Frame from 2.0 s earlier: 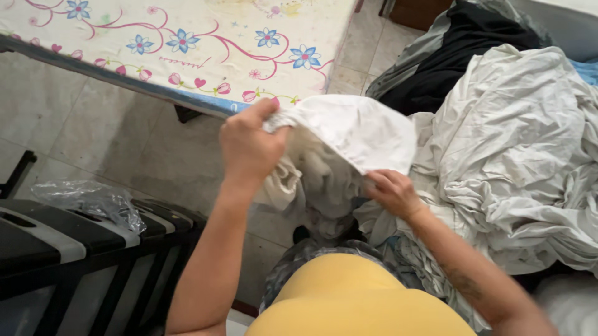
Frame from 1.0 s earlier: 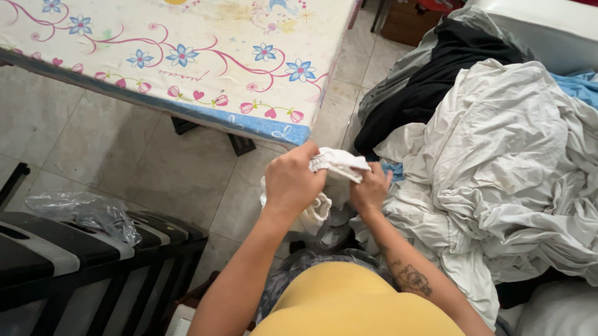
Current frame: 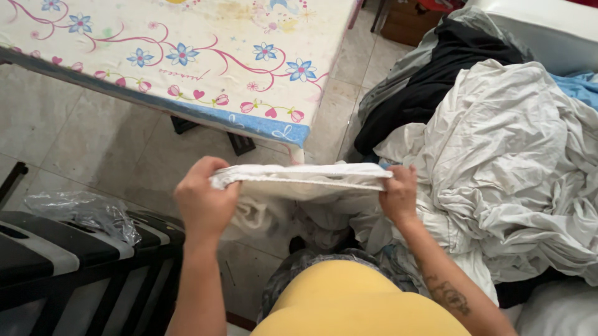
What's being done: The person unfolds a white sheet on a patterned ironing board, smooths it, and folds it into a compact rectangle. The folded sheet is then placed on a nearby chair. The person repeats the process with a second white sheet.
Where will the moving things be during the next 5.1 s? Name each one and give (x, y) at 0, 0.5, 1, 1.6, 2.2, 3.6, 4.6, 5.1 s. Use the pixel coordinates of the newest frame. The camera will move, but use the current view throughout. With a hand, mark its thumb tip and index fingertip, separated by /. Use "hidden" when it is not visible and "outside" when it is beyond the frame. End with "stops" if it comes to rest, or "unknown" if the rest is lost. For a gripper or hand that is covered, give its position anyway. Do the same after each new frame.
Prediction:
white fitted sheet: (301, 189) (295, 191) (296, 194) (297, 199) (312, 203) (325, 187) (296, 193) (304, 191)
left hand: (237, 176)/(227, 167) (218, 173)/(209, 169) (221, 175)/(214, 168) (232, 179)/(227, 172) (263, 190)/(262, 176) (318, 173)/(308, 168) (291, 185)/(287, 176) (294, 183)/(288, 174)
right hand: (385, 188)/(381, 180) (381, 183)/(379, 178) (374, 196)/(367, 194) (367, 209)/(369, 205) (366, 202)/(370, 196) (364, 193)/(370, 180) (308, 214)/(298, 195) (314, 209)/(311, 192)

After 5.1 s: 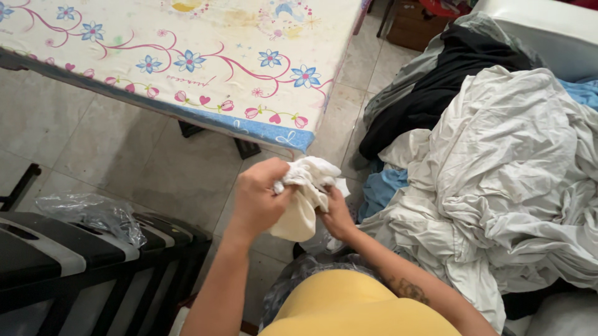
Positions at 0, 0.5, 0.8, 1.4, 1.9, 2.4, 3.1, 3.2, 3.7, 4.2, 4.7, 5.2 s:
white fitted sheet: (306, 191) (312, 187) (313, 181) (304, 185) (327, 204) (337, 191) (345, 164) (348, 164) (332, 184) (325, 181) (309, 183) (281, 147)
left hand: (296, 182)/(290, 173) (268, 169)/(265, 165) (250, 167)/(245, 165) (226, 166)/(222, 167) (339, 220)/(321, 172) (325, 181)/(320, 178) (302, 157)/(296, 155) (302, 154)/(297, 152) (322, 161)/(314, 159) (259, 158)/(250, 157) (228, 162)/(216, 166) (191, 136)/(181, 139)
right hand: (316, 210)/(313, 193) (369, 195)/(376, 183) (389, 180)/(391, 173) (394, 191)/(390, 185) (361, 204)/(351, 190) (358, 181)/(364, 165) (435, 135)/(436, 137) (426, 163)/(425, 161) (345, 207)/(345, 189) (400, 170)/(407, 161) (400, 175)/(396, 159) (379, 84)/(386, 76)

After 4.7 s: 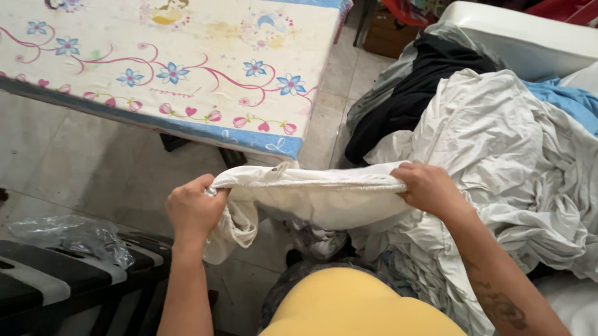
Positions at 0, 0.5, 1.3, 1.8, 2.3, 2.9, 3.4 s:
white fitted sheet: (308, 199) (281, 164) (195, 185) outside (244, 66) (186, 37) outside
left hand: (227, 180)/(215, 184) (190, 155)/(179, 159) (85, 151)/(70, 153) outside (158, 46)/(143, 28) (96, 5)/(120, 10) outside
right hand: (395, 189)/(391, 173) (373, 103)/(379, 96) (301, 186)/(294, 177) outside (341, 46)/(356, 31) (127, 80)/(145, 45) outside

